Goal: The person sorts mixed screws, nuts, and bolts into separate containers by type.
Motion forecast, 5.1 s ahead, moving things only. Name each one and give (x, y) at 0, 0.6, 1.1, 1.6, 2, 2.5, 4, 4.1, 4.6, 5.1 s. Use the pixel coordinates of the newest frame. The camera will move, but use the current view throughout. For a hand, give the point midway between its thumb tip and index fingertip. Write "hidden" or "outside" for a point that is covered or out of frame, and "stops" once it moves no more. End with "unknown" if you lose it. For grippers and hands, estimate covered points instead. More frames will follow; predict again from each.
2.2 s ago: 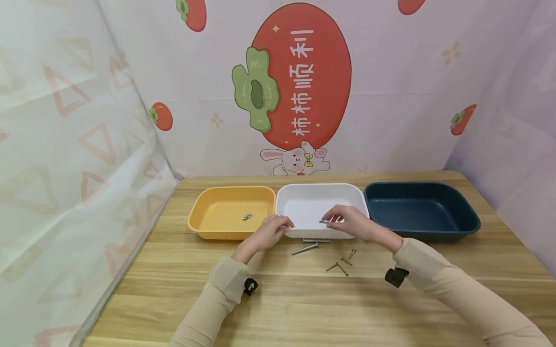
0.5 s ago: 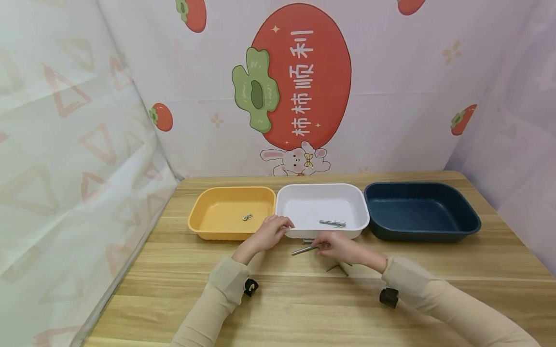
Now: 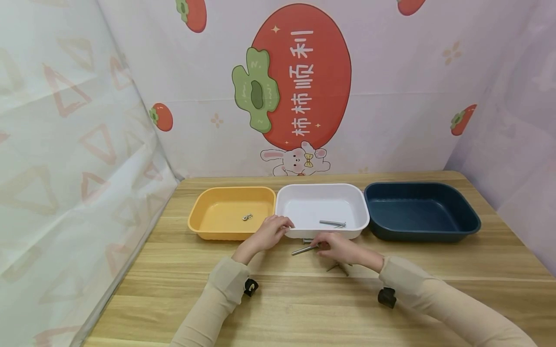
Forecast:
long silver bolt: (305, 250) (305, 249) (306, 256) (307, 259) (307, 257) (310, 254) (325, 229) (327, 226) (332, 216) (332, 207)
right hand: (315, 252) (315, 252) (315, 255) (314, 260) (315, 258) (318, 255) (336, 234) (337, 231) (342, 219) (342, 210)

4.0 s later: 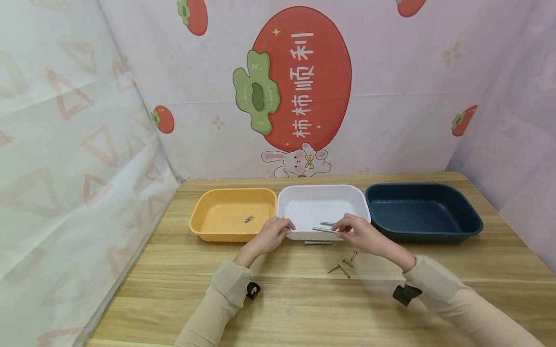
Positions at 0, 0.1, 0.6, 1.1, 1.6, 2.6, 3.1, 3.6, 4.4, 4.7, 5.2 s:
long silver bolt: (326, 230) (328, 227) (332, 217) (332, 208) (331, 205) (335, 220) stops
right hand: (337, 235) (338, 233) (343, 221) (343, 211) (339, 207) (336, 208) (336, 214) (333, 222) (328, 239) (327, 247) (323, 251)

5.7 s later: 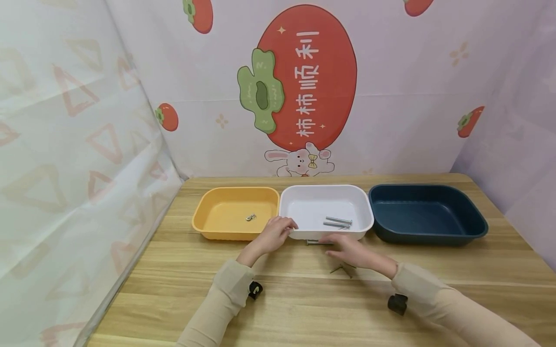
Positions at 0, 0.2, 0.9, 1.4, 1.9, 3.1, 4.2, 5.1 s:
long silver bolt: (317, 242) (317, 242) (319, 247) (319, 253) (317, 259) (324, 247) (329, 223) (331, 212)
right hand: (323, 250) (322, 250) (322, 253) (321, 256) (319, 261) (327, 249) (332, 224) (333, 214)

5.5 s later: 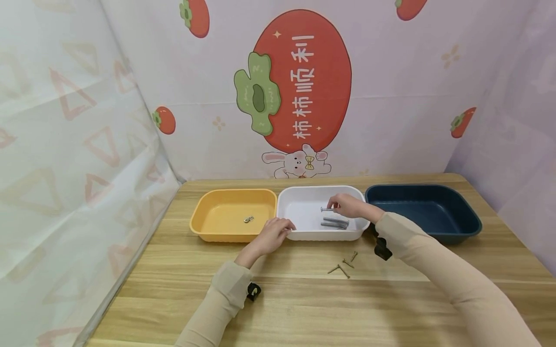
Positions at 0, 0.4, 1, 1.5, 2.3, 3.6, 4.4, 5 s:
left hand: (293, 232) (293, 232) (293, 232) (298, 231) (328, 248) (333, 267) (335, 269) (337, 270)
right hand: (331, 211) (332, 209) (333, 210) (343, 214) (384, 219) (436, 234) (442, 236) (443, 236)

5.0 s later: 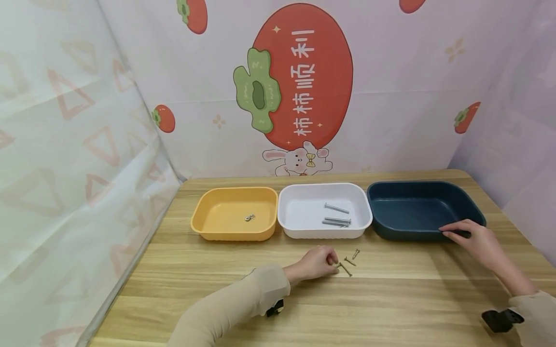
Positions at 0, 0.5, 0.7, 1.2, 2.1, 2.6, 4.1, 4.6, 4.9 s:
small brass screw: (337, 266) (339, 266) (339, 266) (340, 265) (347, 261) (358, 263) (391, 234) (396, 224) (401, 221)
left hand: (338, 269) (338, 270) (338, 270) (341, 269) (347, 265) (359, 266) (392, 237) (397, 227) (401, 225)

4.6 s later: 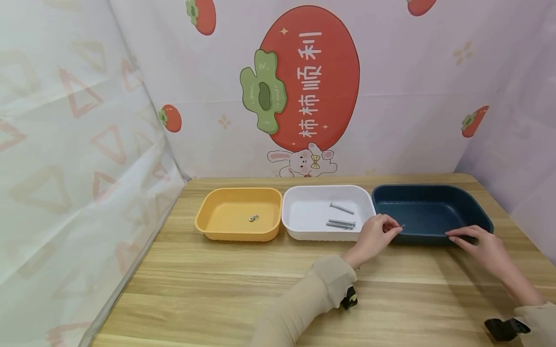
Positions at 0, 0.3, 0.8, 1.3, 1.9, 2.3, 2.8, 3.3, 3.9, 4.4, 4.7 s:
small brass screw: (402, 227) (407, 224) (408, 223) (408, 222) (393, 210) (393, 210) (393, 210) (393, 210) (393, 210) (393, 210) hidden
left hand: (403, 230) (407, 228) (407, 226) (408, 225) (399, 226) (393, 232) (386, 241) (373, 250) (364, 262) (357, 268) (353, 270)

